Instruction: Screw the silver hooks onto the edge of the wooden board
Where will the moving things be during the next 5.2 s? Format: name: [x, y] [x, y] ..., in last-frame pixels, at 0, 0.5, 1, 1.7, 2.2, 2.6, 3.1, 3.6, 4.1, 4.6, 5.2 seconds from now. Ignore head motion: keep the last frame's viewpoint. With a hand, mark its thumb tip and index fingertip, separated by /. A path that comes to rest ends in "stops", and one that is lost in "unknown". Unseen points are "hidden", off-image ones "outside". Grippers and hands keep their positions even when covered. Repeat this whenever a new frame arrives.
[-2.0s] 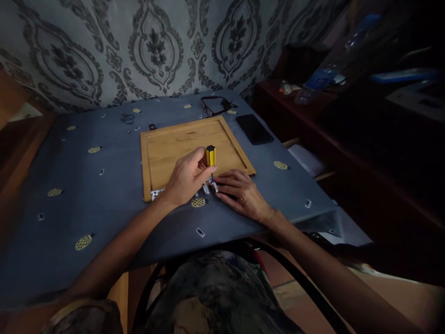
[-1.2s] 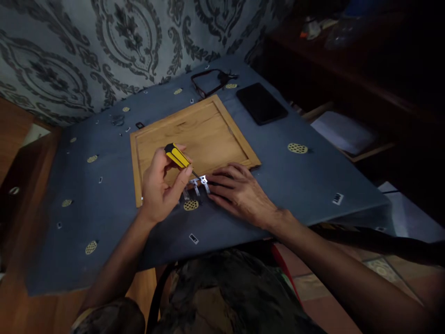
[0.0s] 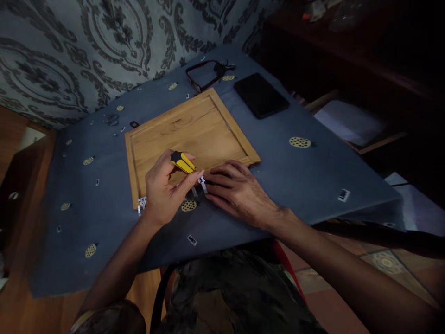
yellow and black screwdriver: [186, 165] [185, 165] [187, 165] [182, 166] [183, 169] [184, 167] [185, 170] [183, 169] stops
left hand: [202, 170]/[192, 160] [196, 172]/[193, 161] [193, 175]/[191, 160] [190, 175]/[186, 156] [196, 175]/[192, 162] [196, 174]/[188, 158] [196, 175]/[191, 167] [192, 178]/[186, 160] [188, 176]/[180, 161] [191, 177]/[185, 165] [193, 174]/[183, 160]

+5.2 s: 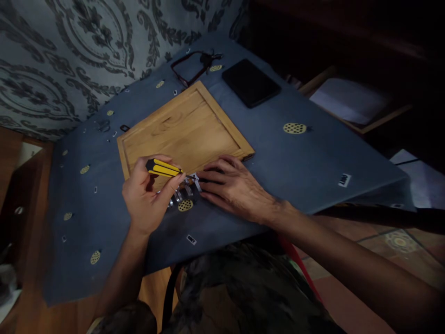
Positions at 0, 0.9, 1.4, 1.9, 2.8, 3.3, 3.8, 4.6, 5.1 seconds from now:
yellow and black screwdriver: [168, 170] [173, 179] [171, 177] [166, 173] [168, 173] [170, 171] [169, 170] [173, 170] [152, 171]
left hand: [182, 175]/[169, 161] [184, 185]/[180, 173] [183, 180]/[171, 168] [175, 174]/[165, 161] [178, 175]/[169, 164] [184, 174]/[171, 166] [183, 175]/[174, 164] [183, 179]/[184, 167] [170, 171]/[166, 163]

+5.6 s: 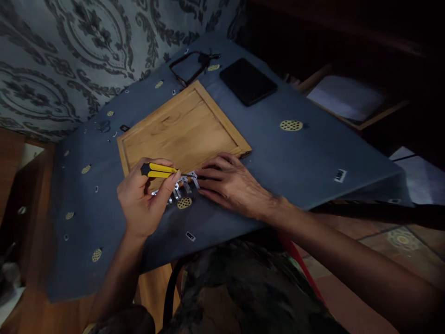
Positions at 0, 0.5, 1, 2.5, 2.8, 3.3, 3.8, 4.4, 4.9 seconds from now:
yellow and black screwdriver: [164, 172] [166, 171] [172, 170] [170, 165] [151, 165] [167, 169] [166, 164] [181, 170] [182, 166]
left hand: [175, 173]/[173, 170] [177, 173]/[176, 169] [183, 173]/[179, 169] [184, 171]/[178, 158] [169, 165]/[159, 156] [179, 173]/[170, 164] [181, 166]/[175, 159] [151, 115]/[172, 168] [160, 92]/[155, 164]

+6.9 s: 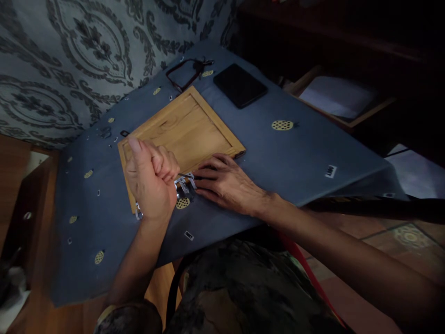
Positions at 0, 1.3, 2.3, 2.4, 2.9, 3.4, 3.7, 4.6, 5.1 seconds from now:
yellow and black screwdriver: [172, 173] hidden hidden [155, 164] hidden hidden hidden [154, 170] [157, 169]
left hand: [128, 124]/[152, 175] [149, 112]/[162, 170] [139, 108]/[160, 167] [138, 114]/[162, 166] [142, 118]/[162, 166] [167, 134]/[169, 181] [149, 112]/[159, 172] [123, 126]/[151, 170] [153, 129]/[164, 169]

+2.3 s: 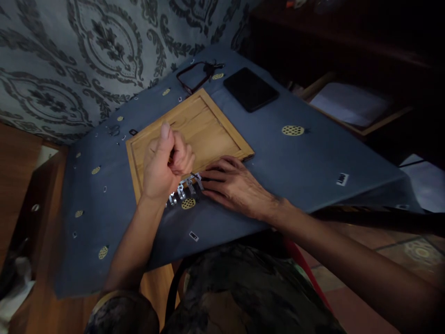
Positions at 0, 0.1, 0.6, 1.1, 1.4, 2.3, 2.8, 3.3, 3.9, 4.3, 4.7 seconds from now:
left hand: [160, 108]/[172, 166] [159, 114]/[174, 166] [161, 117]/[175, 165] [189, 134]/[180, 181] [167, 112]/[170, 171] [140, 124]/[163, 169] [171, 129]/[177, 168] [187, 134]/[189, 155] [183, 143]/[183, 158] [179, 138]/[183, 150] [167, 137]/[172, 148]

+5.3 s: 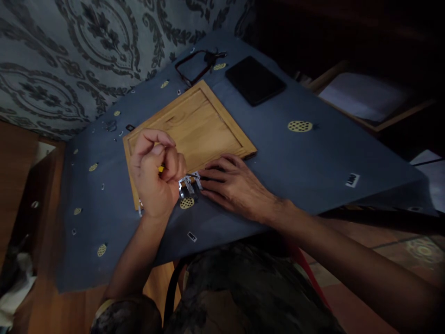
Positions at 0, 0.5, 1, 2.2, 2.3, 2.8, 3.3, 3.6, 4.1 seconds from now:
yellow and black screwdriver: [162, 170] [165, 168] [170, 159] [160, 165] [161, 165] [168, 167] [171, 167] [173, 167] [168, 165]
left hand: [167, 137]/[172, 150] [172, 133]/[179, 142] [175, 120]/[189, 142] [151, 125]/[162, 144] [150, 126]/[164, 144] [162, 128]/[176, 146] [174, 130]/[191, 152] [181, 136]/[188, 149] [183, 135]/[193, 147]

